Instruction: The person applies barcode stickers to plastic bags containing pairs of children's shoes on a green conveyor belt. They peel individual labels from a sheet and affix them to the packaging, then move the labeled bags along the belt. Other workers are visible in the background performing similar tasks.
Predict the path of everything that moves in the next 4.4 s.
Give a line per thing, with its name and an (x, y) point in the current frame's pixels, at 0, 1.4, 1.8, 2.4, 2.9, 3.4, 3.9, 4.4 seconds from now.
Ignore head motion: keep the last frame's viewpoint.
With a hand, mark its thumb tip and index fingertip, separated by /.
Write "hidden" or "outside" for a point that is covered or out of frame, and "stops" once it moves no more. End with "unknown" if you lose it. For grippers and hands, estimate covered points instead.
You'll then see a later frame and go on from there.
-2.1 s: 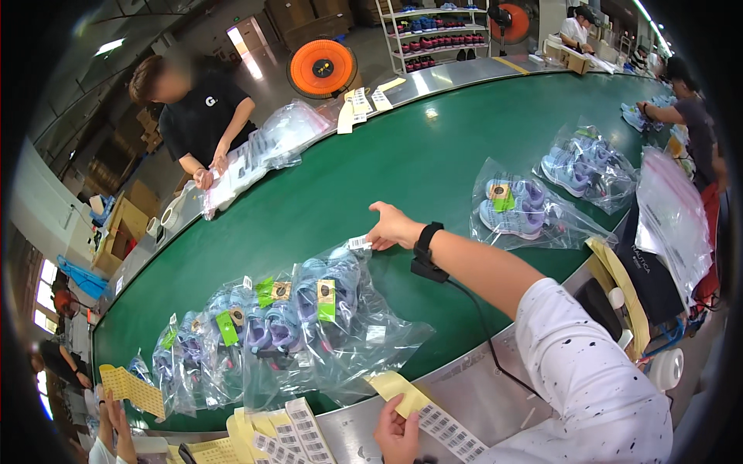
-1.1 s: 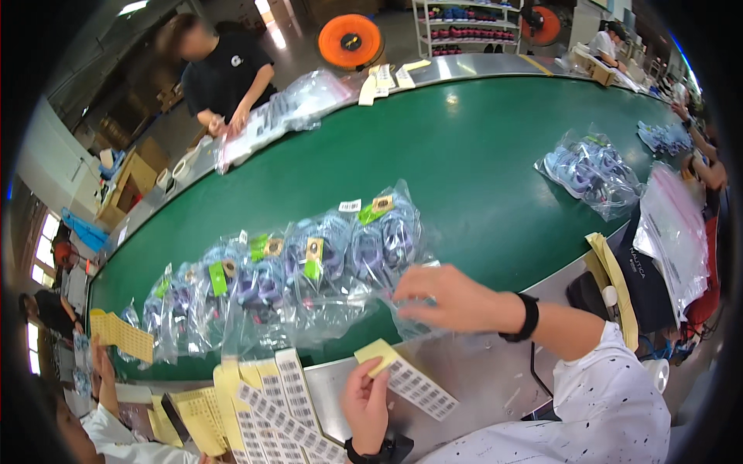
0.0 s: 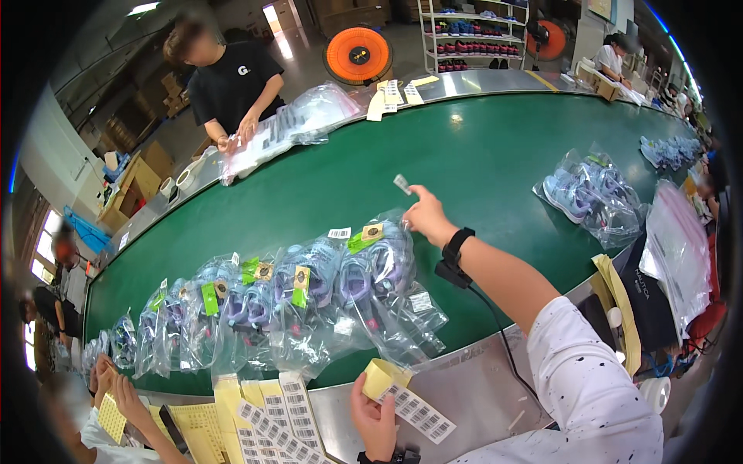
yellow-backed barcode label strip: (406, 403) (426, 401) (438, 396) (448, 400) (466, 357) (481, 353) (483, 345) (476, 357)
clear bag of blue children's shoes: (583, 200) (583, 200) (572, 196) (480, 245) stops
white barcode sticker: (402, 183) (428, 209) stops
white barcode sticker: hidden hidden hidden hidden hidden (481, 332) (487, 328) (495, 155)
left hand: (387, 399)/(362, 376) (408, 392)/(388, 373) (417, 384)/(399, 365) (418, 380)/(405, 364) (450, 358)/(442, 344) (463, 345)/(454, 329) (471, 344)/(458, 324) (465, 356)/(440, 337)
right hand: (402, 216)/(407, 191) (453, 199)/(449, 192) (576, 209)/(573, 201) (447, 296)/(442, 284) (472, 346)/(473, 339) (485, 330)/(485, 319) (494, 324)/(496, 317) (504, 186)/(506, 163)

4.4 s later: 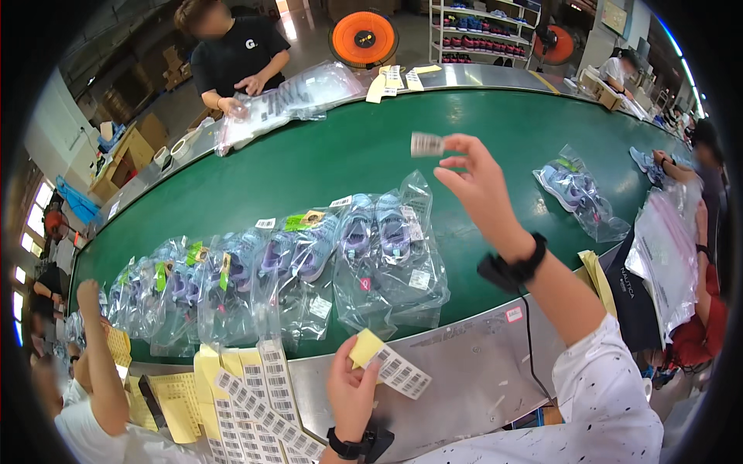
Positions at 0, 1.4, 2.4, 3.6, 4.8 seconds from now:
yellow-backed barcode label strip: (390, 365) (412, 372) (405, 361) (460, 351) (454, 361)
white barcode sticker: (426, 144) (421, 194) (425, 194) hidden hidden
white barcode sticker: hidden hidden hidden (444, 334) (457, 171)
left hand: (376, 363)/(355, 338) (385, 369)/(369, 345) (375, 354)/(373, 343) (447, 342)/(443, 328) (447, 354)/(435, 337)
right hand: (438, 180)/(445, 154) (428, 191)/(431, 186) (429, 317)/(424, 302) (462, 323)/(462, 316) (461, 164)/(463, 164)

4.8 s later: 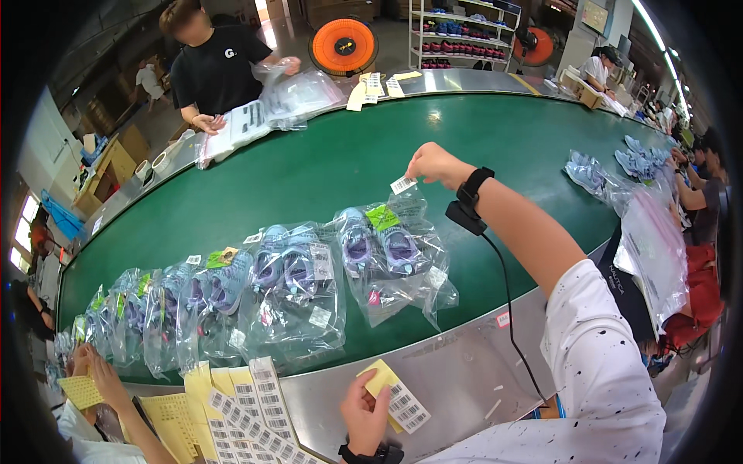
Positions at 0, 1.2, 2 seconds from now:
clear bag of blue children's shoes: (392, 253) (361, 225) (334, 225)
left hand: (387, 389)/(374, 371) (390, 384)/(384, 370) (369, 398)/(363, 382)
right hand: (406, 174)/(409, 174) (360, 276)/(355, 271) (585, 204)/(589, 204)

